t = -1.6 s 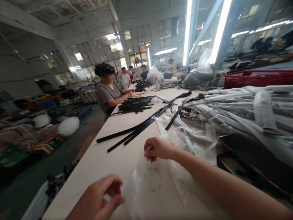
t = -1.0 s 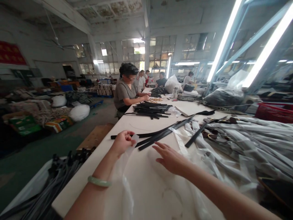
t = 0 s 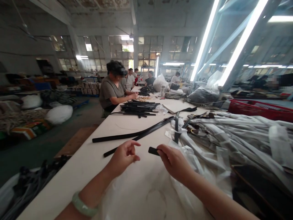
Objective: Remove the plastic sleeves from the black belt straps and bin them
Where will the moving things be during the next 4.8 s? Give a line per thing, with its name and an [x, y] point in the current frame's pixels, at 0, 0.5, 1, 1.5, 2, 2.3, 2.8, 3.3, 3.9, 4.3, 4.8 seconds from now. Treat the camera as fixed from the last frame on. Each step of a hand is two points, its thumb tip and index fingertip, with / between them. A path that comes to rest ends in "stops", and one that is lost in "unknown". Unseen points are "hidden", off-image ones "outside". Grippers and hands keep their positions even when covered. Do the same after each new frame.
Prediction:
black belt strap: [173, 152] [171, 158] [171, 155] [163, 159] [156, 165] [152, 169] [151, 170] [148, 170] [149, 171] [151, 172] [147, 168]
clear plastic sleeve: [112, 193] [116, 193] [126, 193] [129, 196] [124, 200] [127, 202] [139, 193] [133, 190] [135, 186] [140, 181] [129, 186]
left hand: [140, 158]/[140, 146] [144, 159]/[143, 149] [147, 169]/[149, 156] [148, 176]/[150, 162] [150, 172]/[148, 160] [150, 172]/[148, 160] [153, 173]/[149, 164] [153, 164]/[151, 181] [149, 156]/[152, 178] [151, 160]/[153, 178] [151, 160]/[154, 174]
right hand: [160, 151]/[158, 154] [156, 157]/[156, 160] [158, 161]/[159, 163] [160, 165]/[162, 169] [164, 155]/[167, 161] [161, 154]/[162, 158] [161, 152]/[164, 158] [159, 156]/[162, 161] [162, 151]/[166, 158] [158, 157]/[160, 162] [158, 157]/[157, 158]

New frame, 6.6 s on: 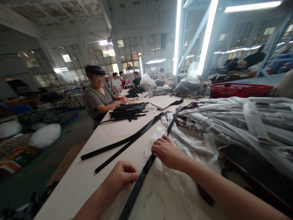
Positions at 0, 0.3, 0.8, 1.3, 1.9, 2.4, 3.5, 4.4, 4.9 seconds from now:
black belt strap: [143, 175] [139, 185] [138, 186] [146, 192] [147, 200] [149, 184] [126, 207] hidden hidden
clear plastic sleeve: [129, 205] [127, 210] [131, 211] [139, 212] [142, 219] [145, 194] outside hidden hidden
left hand: [141, 176]/[137, 177] [143, 176]/[138, 177] [142, 174]/[137, 176] [145, 193]/[141, 189] [145, 182]/[151, 198] [149, 179]/[156, 196] [142, 167]/[145, 179] unknown
right hand: [153, 154]/[154, 158] [147, 166]/[150, 167] [156, 150]/[155, 154] [157, 159]/[162, 159] [158, 160]/[162, 164] [160, 151]/[166, 155] [141, 165]/[141, 162] unknown

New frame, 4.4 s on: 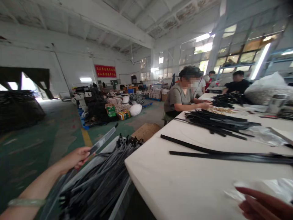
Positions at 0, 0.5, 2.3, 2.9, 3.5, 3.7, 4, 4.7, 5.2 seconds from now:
clear plastic sleeve: hidden hidden hidden [238, 211] [220, 206] [226, 213] [222, 207] [219, 206] [207, 204]
black belt strap: [238, 159] [238, 159] [238, 159] [238, 159] [238, 159] [238, 159] [238, 159] [238, 159] [213, 147]
left hand: [95, 154]/[95, 153] [161, 143]/[162, 130] unknown

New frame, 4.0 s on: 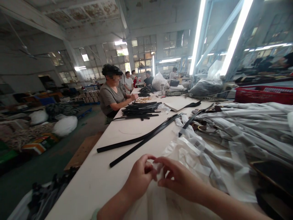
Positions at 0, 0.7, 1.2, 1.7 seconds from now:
clear plastic sleeve: [157, 199] [155, 198] [150, 202] [147, 195]
black belt strap: [147, 139] [147, 139] [144, 139] [167, 130]
left hand: [156, 171]/[156, 161] [157, 168]/[152, 156] [159, 181]/[151, 164] [150, 171]/[148, 156]
right hand: [159, 178]/[155, 165] [162, 177]/[156, 157] [136, 156]/[126, 152] [151, 136]/[149, 136]

